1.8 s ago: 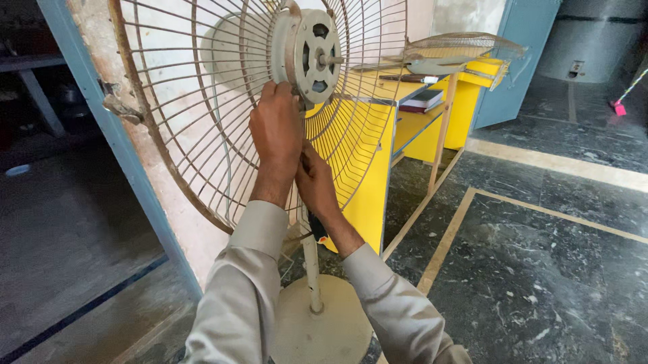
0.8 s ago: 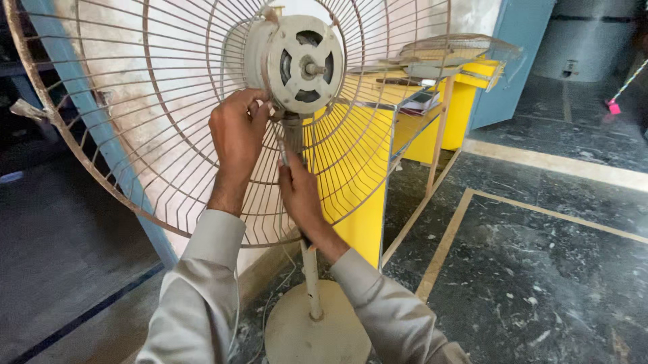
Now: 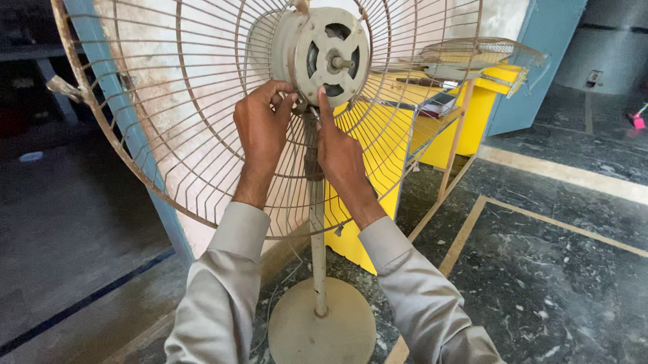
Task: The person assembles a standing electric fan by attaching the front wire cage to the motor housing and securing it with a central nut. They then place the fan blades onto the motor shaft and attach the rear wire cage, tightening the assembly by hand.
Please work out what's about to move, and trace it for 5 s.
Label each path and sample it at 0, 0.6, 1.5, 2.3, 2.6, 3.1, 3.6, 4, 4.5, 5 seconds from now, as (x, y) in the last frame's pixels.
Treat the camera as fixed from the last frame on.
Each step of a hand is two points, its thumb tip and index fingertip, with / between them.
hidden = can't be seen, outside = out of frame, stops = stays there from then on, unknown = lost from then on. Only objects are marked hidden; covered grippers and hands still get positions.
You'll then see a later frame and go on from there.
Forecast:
screwdriver with black and orange handle: (326, 131) (323, 122) stops

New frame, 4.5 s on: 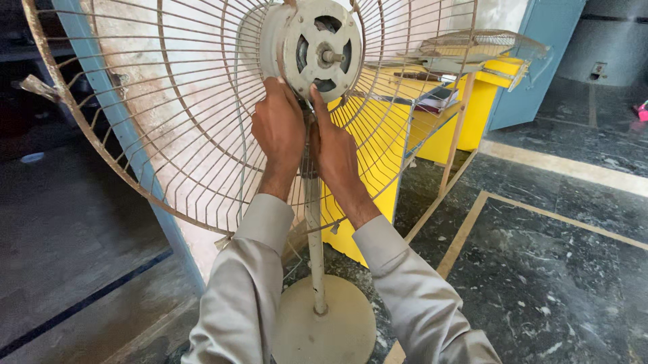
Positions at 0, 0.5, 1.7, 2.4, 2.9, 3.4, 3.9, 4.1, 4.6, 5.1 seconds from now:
beige pedestal fan with wire cage: (316, 53) (317, 54) (318, 53) (318, 54) (318, 52) (316, 53) (315, 50) (302, 37) stops
screwdriver with black and orange handle: (314, 117) (314, 118) (315, 117) (315, 118) (316, 117) (314, 118) (319, 110) (335, 126) (360, 111) (385, 16)
small metal screw: hidden hidden hidden hidden hidden hidden hidden (305, 106) (325, 94) (338, 11)
left hand: (284, 80)/(280, 90) (287, 91)/(281, 87) (285, 87)/(278, 86) (285, 85)/(281, 94) (288, 92)/(279, 85) (284, 92)/(278, 90) (284, 90)/(287, 93) (298, 106)/(303, 109) (318, 98)/(327, 101) (334, 18)/(345, 18)
right hand: (316, 125)/(319, 86) (314, 123)/(319, 84) (316, 123)/(320, 83) (316, 124)/(319, 85) (317, 123)/(320, 84) (316, 124)/(318, 86) (313, 113)/(315, 84) (310, 114)/(314, 103) (335, 99)/(334, 91) (351, 9)/(350, 4)

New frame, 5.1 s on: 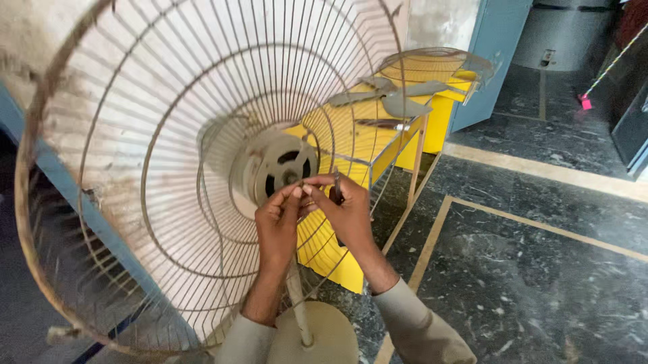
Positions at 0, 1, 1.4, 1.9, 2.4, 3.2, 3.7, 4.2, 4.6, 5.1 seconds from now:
screwdriver with black and orange handle: (337, 192) (477, 131) (595, 129) (543, 96) (469, 90) (351, 136) (350, 140) (371, 117) (378, 120) (371, 127)
small metal screw: (301, 185) (387, 137) (496, 136) (489, 99) (441, 94) (350, 141) stops
left hand: (298, 191)/(307, 182) (405, 52)/(426, 70) (508, 74)/(508, 91) (429, 97)/(421, 110) (443, 77)/(441, 91) (429, 87)/(426, 91) (424, 93)/(421, 97) (385, 100)/(373, 102) (398, 108)/(391, 111) (381, 108)/(374, 116)
right hand: (311, 188)/(310, 181) (459, 14)/(453, 28) (630, 7)/(624, 41) (545, 36)/(538, 39) (462, 48)/(461, 52) (355, 118)/(357, 120) (352, 122)/(353, 124) (375, 89)/(374, 101) (372, 89)/(365, 102) (387, 104)/(380, 96)

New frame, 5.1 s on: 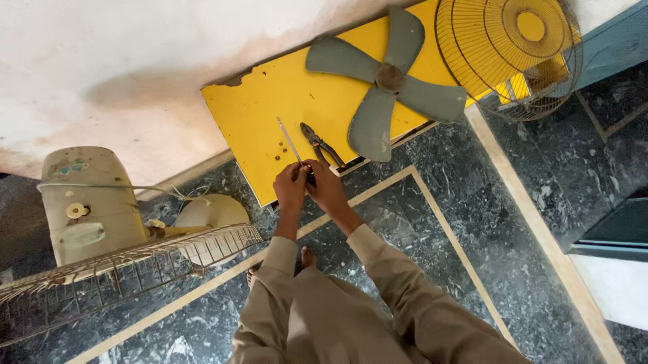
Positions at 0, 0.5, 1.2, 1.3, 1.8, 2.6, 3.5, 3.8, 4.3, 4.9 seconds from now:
screwdriver with black and orange handle: (301, 164) (310, 158) (320, 158) stops
left hand: (305, 169)/(300, 166) (297, 175)/(284, 153) (300, 176)/(291, 153) (303, 180)/(295, 157) (293, 224)/(286, 194) (138, 338)/(109, 317) (71, 303)/(25, 290) (77, 298)/(28, 286) (96, 285)/(41, 277) (95, 275)/(38, 277)
right hand: (303, 178)/(306, 162) (309, 173)/(316, 160) (302, 173)/(314, 146) (304, 175)/(317, 147) (298, 209)/(317, 176) (179, 346)/(195, 311) (111, 300)/(125, 267) (107, 299)/(125, 269) (113, 296)/(133, 269) (130, 278)/(146, 260)

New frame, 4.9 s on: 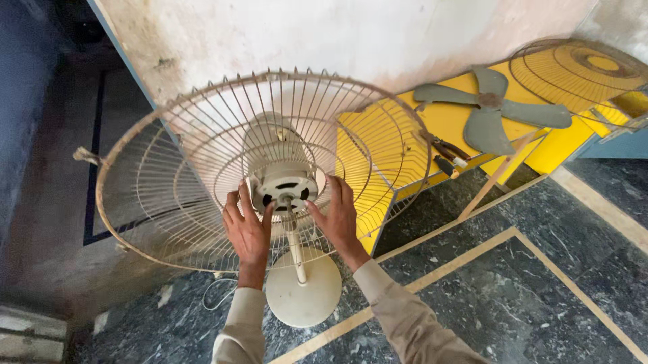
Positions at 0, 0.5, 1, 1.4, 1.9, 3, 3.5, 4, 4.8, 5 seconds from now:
beige pedestal fan with wire cage: (285, 187) (285, 187) (285, 187) (285, 187) (285, 187) (291, 192) (289, 196) (290, 199) (295, 204) (299, 212)
left hand: (272, 204)/(240, 184) (282, 210)/(255, 188) (267, 216)/(239, 193) (266, 214)/(238, 188) (283, 205)/(259, 189) (271, 202)/(260, 199) (269, 203)/(255, 205) (269, 205)/(255, 204) (278, 210)/(264, 194) (278, 208)/(265, 192)
right hand: (308, 202)/(331, 175) (308, 206)/(326, 180) (318, 207)/(341, 176) (311, 209)/(335, 176) (309, 202)/(323, 176) (313, 189)/(322, 179) (310, 191)/(321, 183) (311, 191)/(320, 183) (310, 200)/(317, 179) (300, 202)/(304, 178)

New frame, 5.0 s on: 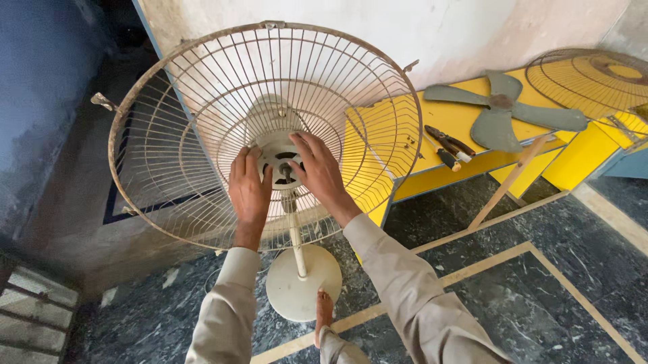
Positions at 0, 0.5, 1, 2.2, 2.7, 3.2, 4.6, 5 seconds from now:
left hand: (269, 167)/(256, 146) (272, 152)/(271, 128) (287, 160)/(291, 130) (278, 164)/(285, 133) (282, 170)/(285, 136) (282, 168)/(284, 136) (272, 176)/(259, 150) (256, 163)/(248, 159)
right hand: (290, 161)/(293, 134) (277, 138)/(282, 99) (264, 89)/(259, 31) (279, 53)/(249, 17) (275, 48)/(250, 25) (280, 72)/(251, 46) (284, 163)/(295, 140) (305, 161)/(314, 151)

